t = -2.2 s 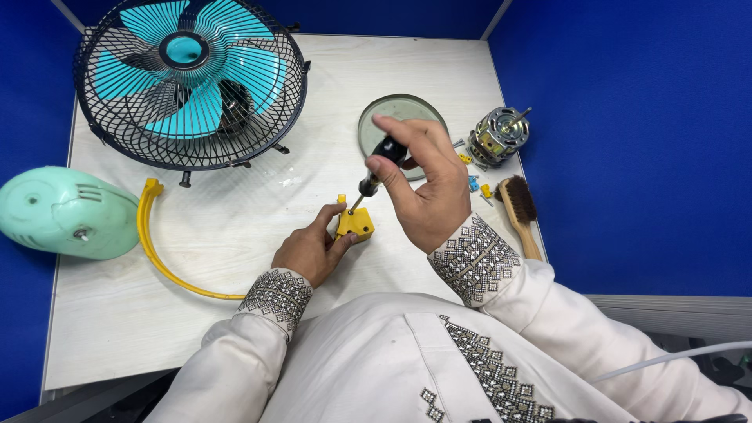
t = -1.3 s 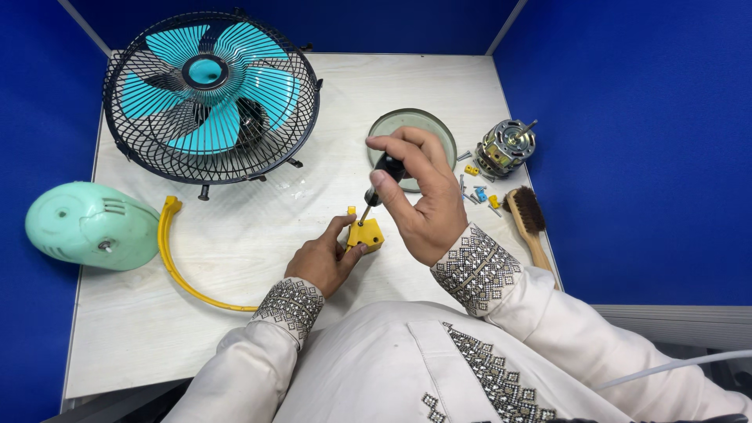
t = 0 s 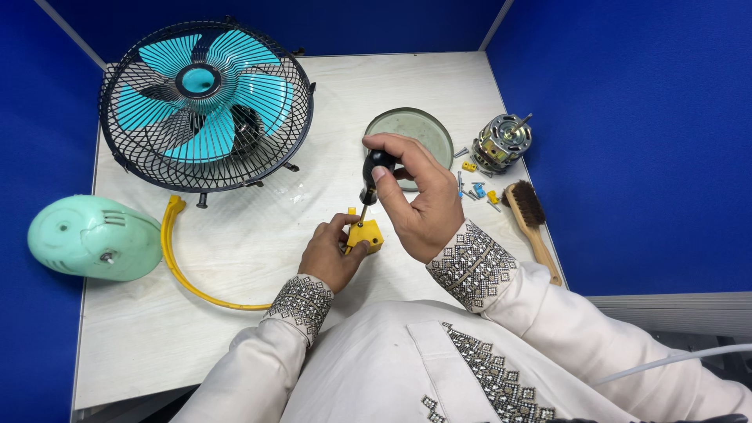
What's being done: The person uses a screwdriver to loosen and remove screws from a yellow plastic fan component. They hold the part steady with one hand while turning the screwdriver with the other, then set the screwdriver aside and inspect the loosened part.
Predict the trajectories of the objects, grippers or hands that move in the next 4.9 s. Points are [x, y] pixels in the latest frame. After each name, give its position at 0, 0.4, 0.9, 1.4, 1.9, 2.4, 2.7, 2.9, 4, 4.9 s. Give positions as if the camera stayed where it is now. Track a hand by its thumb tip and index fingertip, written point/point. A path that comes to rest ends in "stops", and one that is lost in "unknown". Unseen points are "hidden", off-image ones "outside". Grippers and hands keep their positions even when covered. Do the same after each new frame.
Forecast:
black-handled screwdriver: [371, 186] [371, 187] [372, 190] [371, 192] [368, 193] [367, 190] [366, 190] [368, 191] [394, 230] [386, 242]
right hand: [378, 172]/[369, 138] [375, 177]/[367, 143] [382, 177]/[367, 143] [365, 188]/[363, 153] [372, 186]/[356, 146] [354, 203]/[347, 166] [365, 204]/[350, 163] [374, 203]/[355, 162] [382, 243]/[372, 209] [372, 258]/[367, 225]

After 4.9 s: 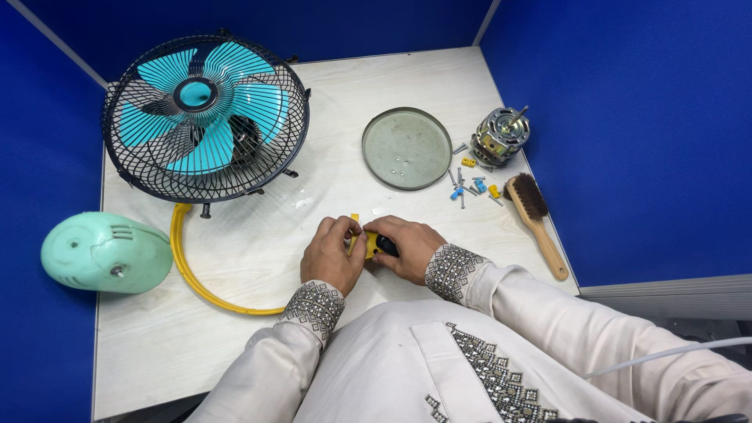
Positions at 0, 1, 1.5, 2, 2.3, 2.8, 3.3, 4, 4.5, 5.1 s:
black-handled screwdriver: [387, 244] [387, 243] [387, 245] [386, 245] [386, 245] [397, 237] [414, 225] [488, 197] [472, 219] [406, 209]
small metal screw: hidden hidden hidden hidden hidden [367, 230] [387, 223] hidden hidden hidden
left hand: [363, 237]/[357, 232] [367, 240]/[360, 228] [371, 237]/[358, 229] [369, 235]/[357, 237] [370, 234]/[357, 236] [365, 221]/[358, 222] [384, 218]/[380, 222] [376, 280]/[355, 224] [365, 266]/[347, 229] [369, 254]/[343, 224]
right hand: [374, 261]/[366, 229] [377, 262]/[362, 213] [377, 264]/[363, 211] [376, 264]/[362, 212] [375, 265]/[362, 212] [376, 248]/[375, 220] [392, 230]/[395, 223] [463, 202]/[469, 197] [443, 222]/[449, 209] [414, 187]/[413, 163]

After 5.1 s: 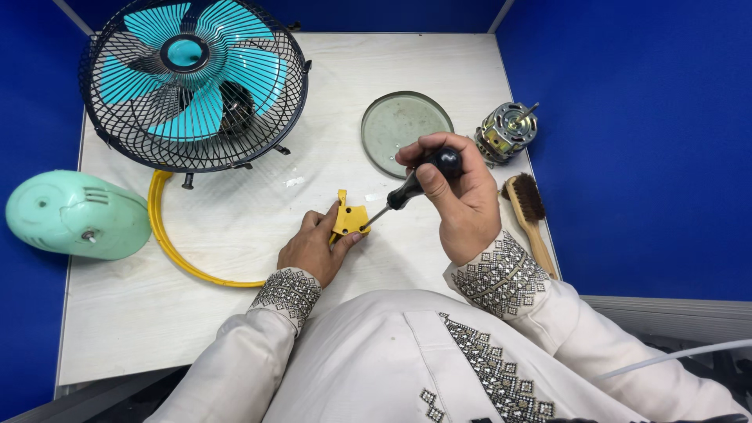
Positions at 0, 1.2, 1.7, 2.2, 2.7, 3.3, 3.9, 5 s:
black-handled screwdriver: [408, 190] [361, 192] [359, 187] [362, 196] [363, 197] [370, 196] [354, 201] [362, 206]
right hand: [419, 167]/[420, 143] [341, 206]/[341, 145] [359, 198]/[345, 138] [371, 196]/[359, 157] [368, 190]/[366, 149] [349, 214]/[367, 165] [348, 214]/[334, 161] [345, 216]/[344, 207]

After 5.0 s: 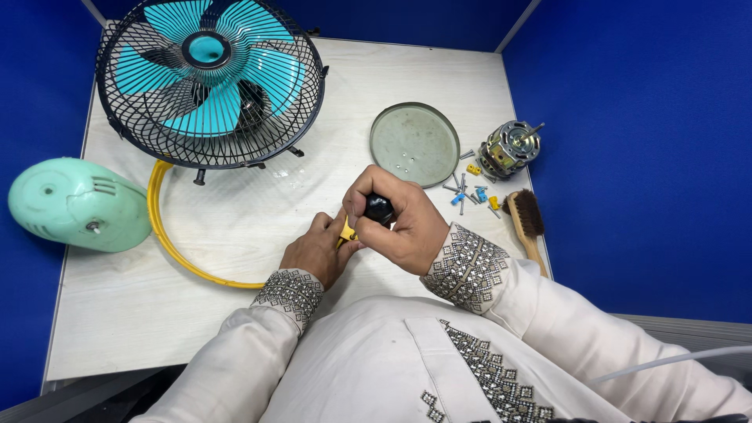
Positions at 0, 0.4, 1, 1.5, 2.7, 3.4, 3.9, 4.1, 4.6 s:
black-handled screwdriver: [375, 210] [377, 201] [384, 202] [382, 210] [385, 213] [375, 230] [387, 218] [390, 221] [395, 231]
yellow plastic fan bracket with curved arm: [348, 231] [359, 236] [360, 233] [359, 228] [364, 232] [349, 248] [358, 234] [362, 230] [361, 228]
left hand: [362, 246]/[346, 212] [366, 250]/[345, 229] [368, 247]/[348, 222] [367, 247]/[345, 207] [371, 252]/[352, 213] [364, 247]/[353, 235] [370, 250]/[348, 220] [370, 251]/[348, 209] [368, 247]/[344, 211]
right hand: [357, 219]/[358, 210] [346, 207]/[358, 208] [344, 208]/[376, 189] [370, 204]/[364, 190] [363, 204]/[384, 176] [341, 240]/[338, 220] [358, 216]/[380, 180] [378, 222]/[398, 211] [394, 242]/[390, 206]

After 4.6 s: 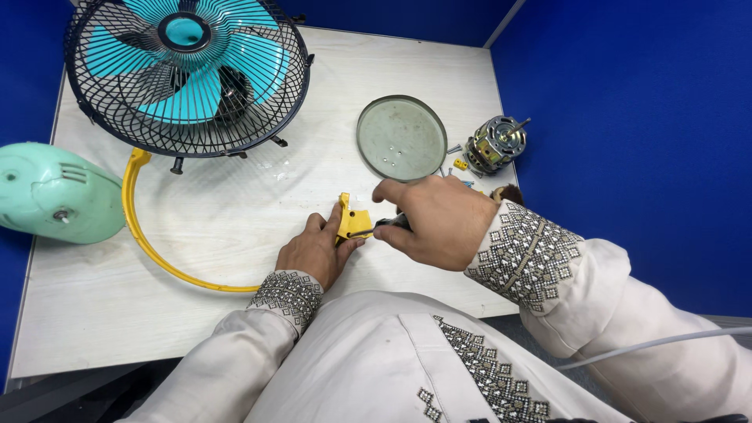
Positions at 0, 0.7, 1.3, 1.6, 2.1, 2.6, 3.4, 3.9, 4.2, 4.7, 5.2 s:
black-handled screwdriver: [390, 223] [397, 235] [399, 244] [392, 245] [389, 242] [390, 241] [385, 243] [381, 235] stops
yellow plastic fan bracket with curved arm: [354, 222] [331, 207] [334, 207] [322, 193] [321, 199] stops
left hand: [361, 242]/[337, 205] [337, 218]/[318, 203] [339, 216]/[323, 196] [326, 206]/[308, 185] [326, 210]/[307, 189] [324, 213]/[307, 193] stops
right hand: [389, 234]/[385, 198] [410, 240]/[404, 232] [415, 265]/[402, 238] [411, 241]/[393, 247] [402, 262]/[387, 237] [397, 267]/[393, 232] [401, 262]/[396, 241] [397, 257]/[388, 226] [396, 254]/[394, 222] [401, 257]/[392, 207] [391, 253]/[397, 213]

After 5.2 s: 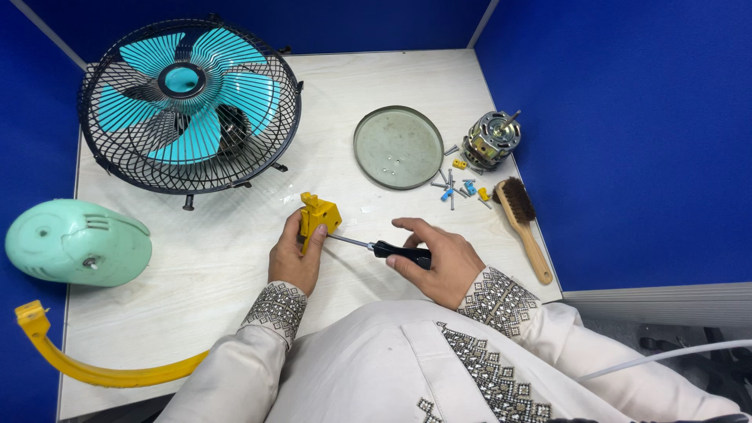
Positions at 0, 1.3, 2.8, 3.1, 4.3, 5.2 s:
right hand: [394, 264]/[396, 224] [407, 258]/[397, 239] [403, 267]/[398, 222] [405, 269]/[396, 215] [406, 265]/[395, 223] [403, 272]/[404, 244]

